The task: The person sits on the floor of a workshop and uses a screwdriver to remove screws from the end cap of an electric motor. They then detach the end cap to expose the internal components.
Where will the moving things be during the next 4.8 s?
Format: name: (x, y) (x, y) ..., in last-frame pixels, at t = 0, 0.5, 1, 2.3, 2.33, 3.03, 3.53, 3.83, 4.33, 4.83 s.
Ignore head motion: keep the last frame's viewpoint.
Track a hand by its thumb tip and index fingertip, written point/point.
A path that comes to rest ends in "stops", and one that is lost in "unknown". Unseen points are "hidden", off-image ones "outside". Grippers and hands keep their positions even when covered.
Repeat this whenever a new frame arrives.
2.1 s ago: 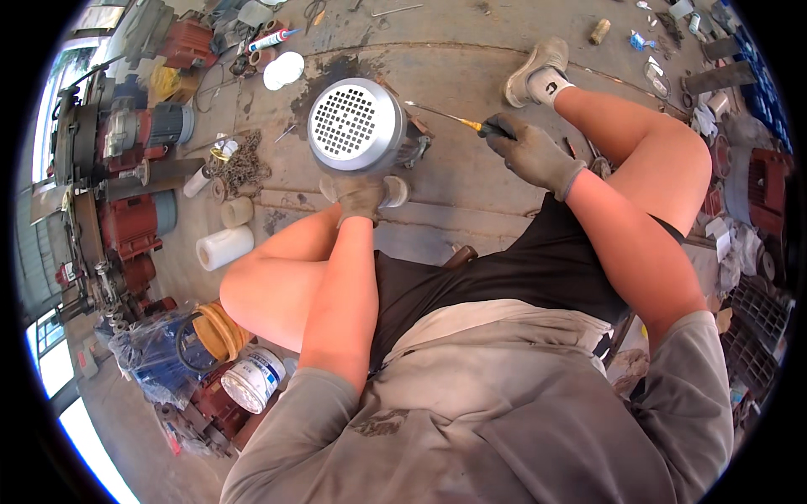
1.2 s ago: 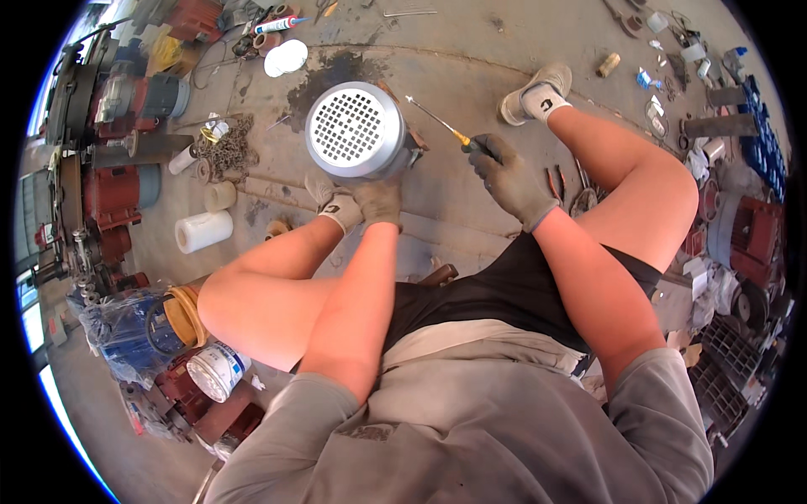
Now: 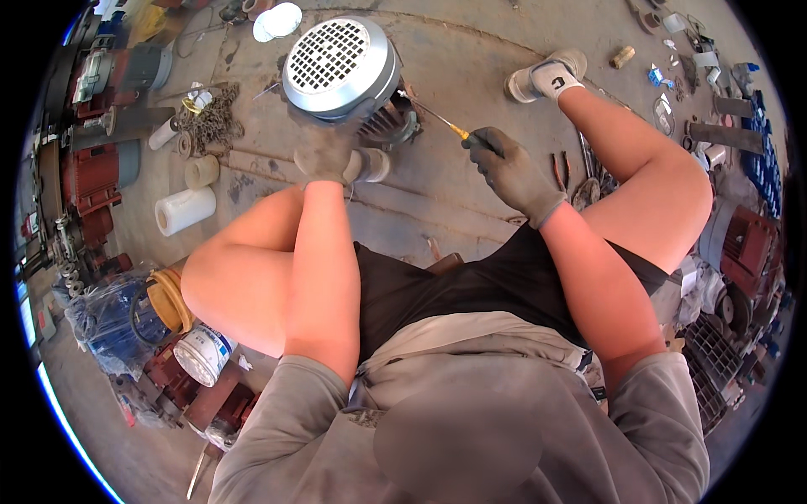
electric motor with silver perforated end cap: (348, 78) (349, 80) (349, 80) (347, 87) (345, 87) (354, 104) stops
yellow and black screwdriver: (459, 131) (452, 136) (444, 134) (447, 148) (447, 147) (453, 165) (457, 168) stops
left hand: (370, 107)/(304, 87) (369, 107)/(300, 89) (374, 111)/(299, 92) (393, 115)/(321, 81) (394, 115)/(322, 80) (391, 134)/(332, 106) (436, 144)/(444, 148) (431, 133)/(440, 136) (434, 134)/(434, 133) (430, 132)/(433, 130)
right hand: (476, 150)/(470, 144) (470, 154)/(468, 148) (462, 152)/(461, 146) (470, 157)/(462, 159) (471, 157)/(462, 159) (475, 165)/(466, 179) (475, 160)/(467, 175) (484, 182)/(479, 180) (485, 176)/(477, 180) (477, 169)/(471, 187)

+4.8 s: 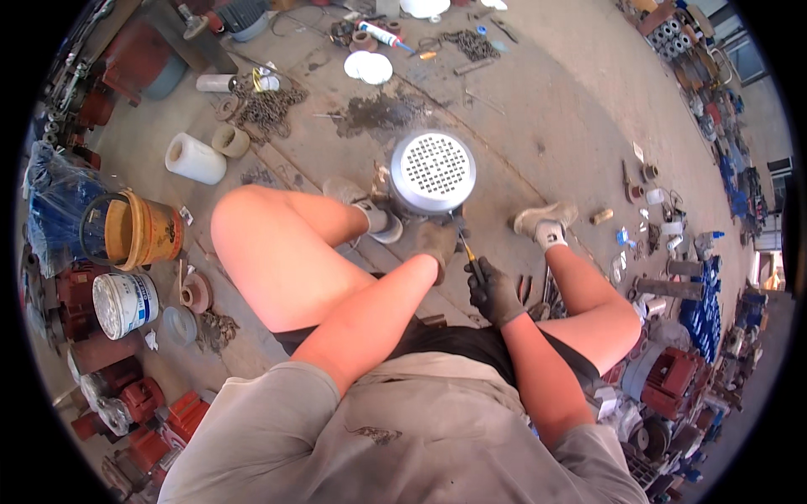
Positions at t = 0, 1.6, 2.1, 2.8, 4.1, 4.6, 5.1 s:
left hand: (463, 220)/(463, 220) (464, 219)/(472, 224) (444, 144)/(426, 114) (447, 154)/(427, 125) (416, 140)/(416, 130) stops
right hand: (483, 259)/(470, 272) (477, 266)/(481, 263) (468, 260)/(470, 259) (468, 254)/(455, 261) (471, 255)/(473, 261) (469, 254)/(459, 269) (471, 249)/(473, 250)

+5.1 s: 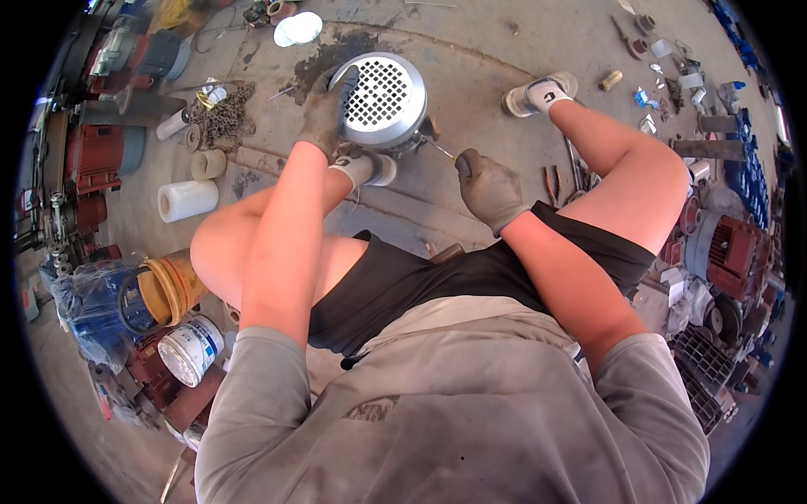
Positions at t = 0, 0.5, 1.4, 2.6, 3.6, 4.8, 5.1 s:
electric motor with silver perforated end cap: (381, 105) (383, 103) (372, 85) (416, 77) stops
yellow and black screwdriver: (455, 160) (453, 163) (383, 11) (457, 170) (456, 162) (460, 163) (462, 166)
left hand: (350, 74)/(349, 67) (350, 74)/(347, 65) (352, 54)/(339, 56) (454, 137)/(454, 137) (456, 125)/(458, 135) (458, 132)/(460, 125) (456, 131)/(454, 127)
right hand: (461, 163)/(466, 162) (458, 163)/(454, 182) (377, 19)/(384, 10) (455, 178)/(447, 185) (455, 168)/(447, 174) (466, 167)/(451, 179) (471, 166)/(451, 179)

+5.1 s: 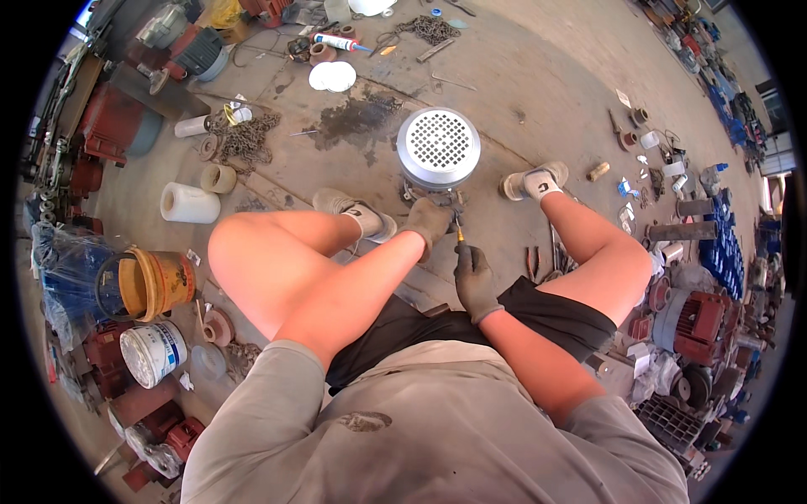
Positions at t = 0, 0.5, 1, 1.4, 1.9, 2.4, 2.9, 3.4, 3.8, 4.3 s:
left hand: (459, 204)/(457, 201) (463, 198)/(456, 206) (463, 197)/(458, 202) (414, 138)/(411, 130) (423, 142)/(399, 121) (424, 142)/(408, 127) (428, 143)/(412, 126) (427, 144)/(413, 127) (421, 142)/(406, 124) (420, 140)/(404, 122)
right hand: (468, 237)/(448, 246) (472, 241)/(461, 248) (467, 236)/(454, 245) (465, 231)/(447, 241) (464, 229)/(454, 250) (463, 231)/(448, 248) (465, 229)/(451, 248) (462, 235)/(465, 245) (460, 229)/(446, 247) (459, 227)/(449, 249)

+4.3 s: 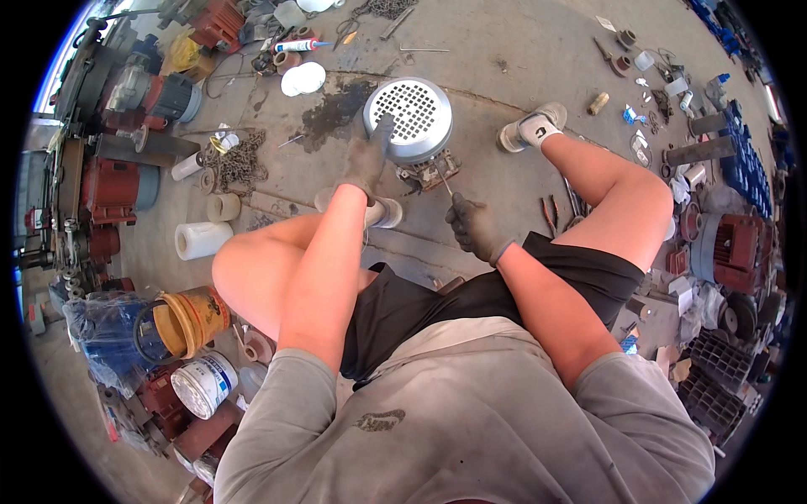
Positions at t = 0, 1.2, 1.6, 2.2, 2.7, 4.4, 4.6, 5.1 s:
electric motor with silver perforated end cap: (410, 127) (411, 126) (409, 128) (408, 125) (412, 106) (445, 117) stops
yellow and black screwdriver: (451, 197) (452, 190) (449, 191) (478, 145) (408, 33) (426, 202) stops
left hand: (388, 117)/(371, 103) (391, 116)/(373, 106) (386, 121)/(371, 109) (388, 101)/(365, 99) (372, 74)/(375, 78) (430, 211)/(433, 227) (430, 209)/(434, 225) (424, 207)/(433, 222)
right hand: (456, 194)/(452, 219) (455, 192)/(448, 210) (452, 191)/(447, 207) (474, 152)/(471, 152) (408, 39)/(414, 38) (427, 191)/(421, 195) stops

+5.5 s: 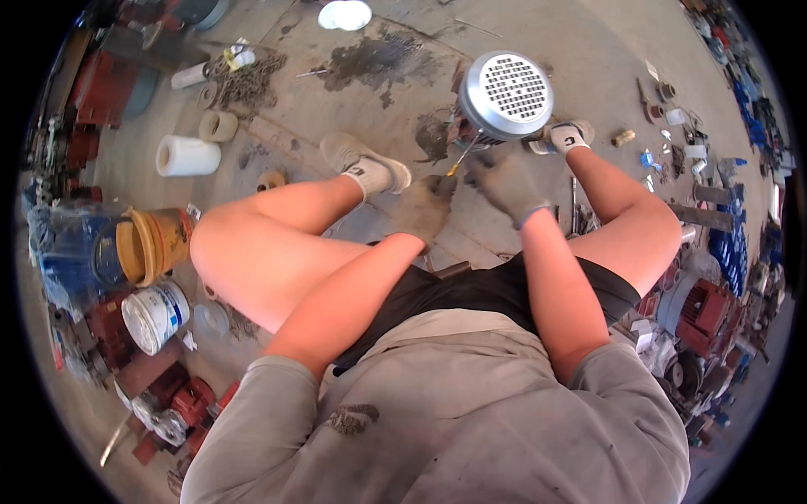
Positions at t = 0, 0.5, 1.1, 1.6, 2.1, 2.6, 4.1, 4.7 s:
electric motor with silver perforated end cap: (502, 101) (499, 101) (507, 104) (508, 109) (496, 103) (496, 101) (485, 139) (529, 111)
yellow and black screwdriver: (453, 170) (455, 172) (462, 165) (472, 168) (450, 165) hidden hidden hidden
left hand: (452, 182)/(445, 190) (449, 171)/(466, 179) (459, 166)/(469, 176) (470, 175)/(478, 177) (439, 178)/(442, 168) (193, 213)/(188, 211) (491, 114)/(466, 103) (562, 52)/(544, 53)
right hand: (474, 156)/(475, 156) (524, 53)/(532, 58) (532, 61)/(536, 60) (532, 59)/(538, 61) (524, 60)/(529, 60) (520, 61)/(529, 63) (518, 130)/(530, 121) (539, 107)/(544, 89)

